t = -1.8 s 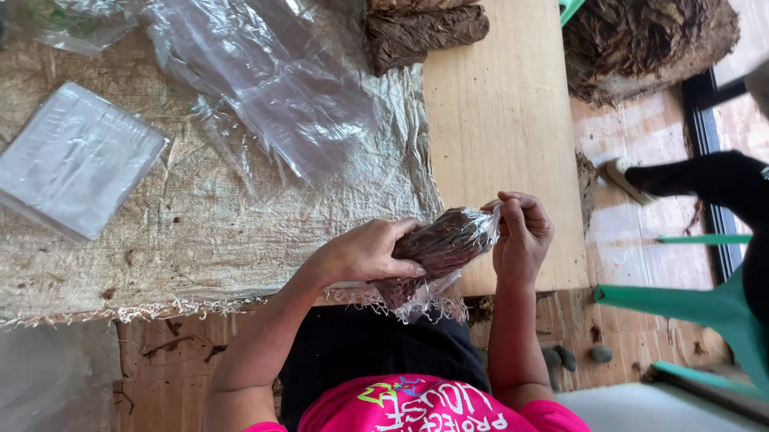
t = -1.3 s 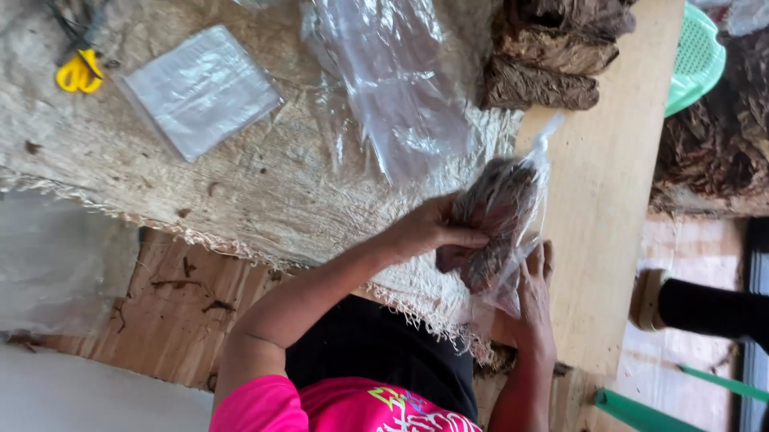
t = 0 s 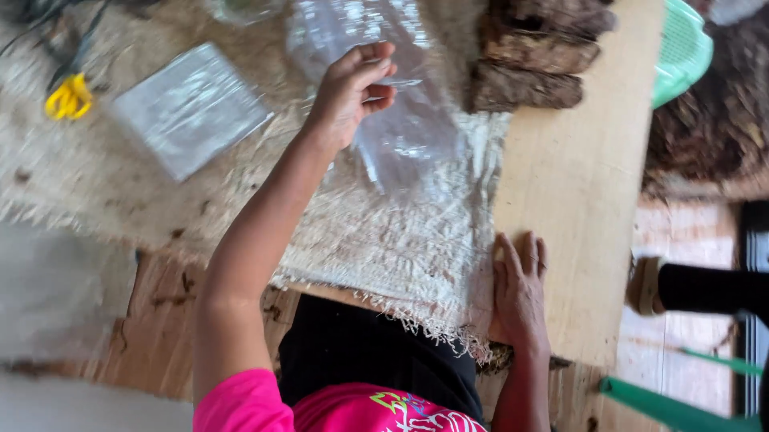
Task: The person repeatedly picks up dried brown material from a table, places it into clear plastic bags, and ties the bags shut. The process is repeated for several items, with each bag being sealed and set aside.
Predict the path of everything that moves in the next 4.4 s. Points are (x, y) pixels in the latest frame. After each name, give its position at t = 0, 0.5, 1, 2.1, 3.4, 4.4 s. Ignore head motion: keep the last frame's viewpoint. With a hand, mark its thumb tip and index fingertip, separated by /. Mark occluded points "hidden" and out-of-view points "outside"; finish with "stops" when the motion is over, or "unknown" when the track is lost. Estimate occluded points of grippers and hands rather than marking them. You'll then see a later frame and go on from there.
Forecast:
rolled bundle of dried brown leaves: (526, 89) (526, 89) (531, 92) (504, 213) (491, 275) (520, 261)
left hand: (385, 64)/(387, 52) (475, 85)/(467, 65) (481, 119)/(491, 75) (480, 203)/(491, 192) (506, 246)/(512, 234) (405, 149)/(393, 137)
right hand: (500, 265)/(500, 238) (495, 267)/(502, 240) (497, 266)/(502, 239) (523, 255)/(533, 223) (486, 292)/(473, 265) (527, 260)/(526, 248)

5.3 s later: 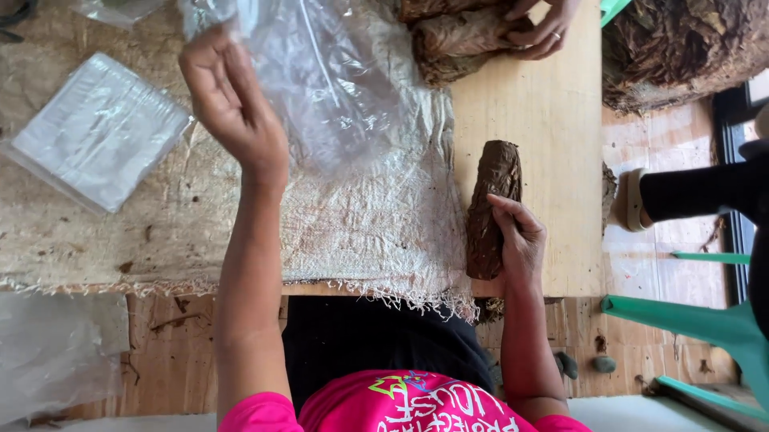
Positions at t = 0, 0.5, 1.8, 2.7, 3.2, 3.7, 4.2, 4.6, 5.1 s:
rolled bundle of dried brown leaves: (493, 210) (505, 202) (536, 214) (537, 219) (541, 236) (588, 247) (576, 243) (571, 240) (563, 236)
small clear plastic bag: (282, 60) (480, 178) (522, 161) (499, 164) (499, 179) (513, 196) (515, 194) (519, 196) (518, 211)
left hand: (245, 59)/(244, 42) (493, 177)/(483, 171) outside (365, 112)/(341, 73) (538, 201)/(541, 187) (546, 216)/(530, 203) (570, 236)/(564, 225) (566, 242)/(562, 233) (580, 237)/(548, 234)
right hand: (497, 209)/(492, 201) (507, 213)/(491, 189) (533, 210)/(535, 207) (548, 212)/(536, 210) (527, 231)/(524, 234) (574, 247)/(586, 225) (562, 242)/(562, 236) (556, 241)/(558, 235) (558, 241)/(552, 246)

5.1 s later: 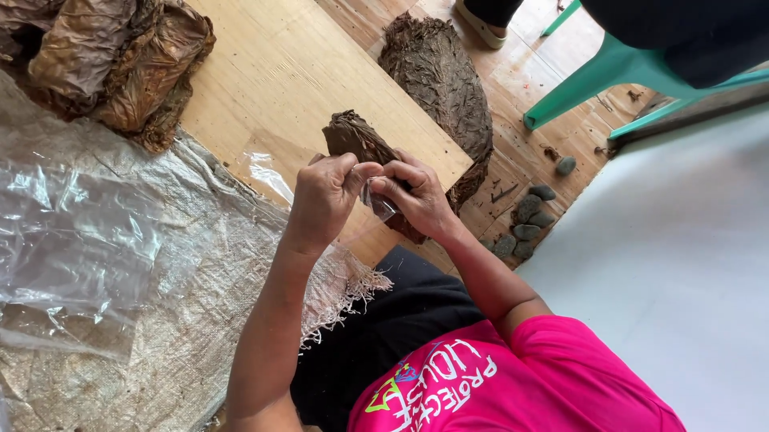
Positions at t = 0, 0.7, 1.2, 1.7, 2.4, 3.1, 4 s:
rolled bundle of dried brown leaves: (376, 172) (385, 175) (379, 173) (368, 175) (388, 158) (391, 157) (405, 146)
small clear plastic bag: (318, 192) (282, 203) (282, 212) (274, 209) (313, 197) (364, 231) (317, 144)
left hand: (378, 169)/(358, 187) (357, 173)/(349, 142) (355, 178)/(351, 142) (371, 190)/(367, 186) (354, 193)/(360, 179) (349, 219)/(340, 231) (296, 185)/(309, 139)
right hand: (375, 181)/(378, 185) (374, 182)/(376, 182) (369, 178)/(369, 183) (367, 200)/(371, 190) (387, 190)/(391, 167) (388, 181)/(394, 182) (387, 173)/(385, 157)

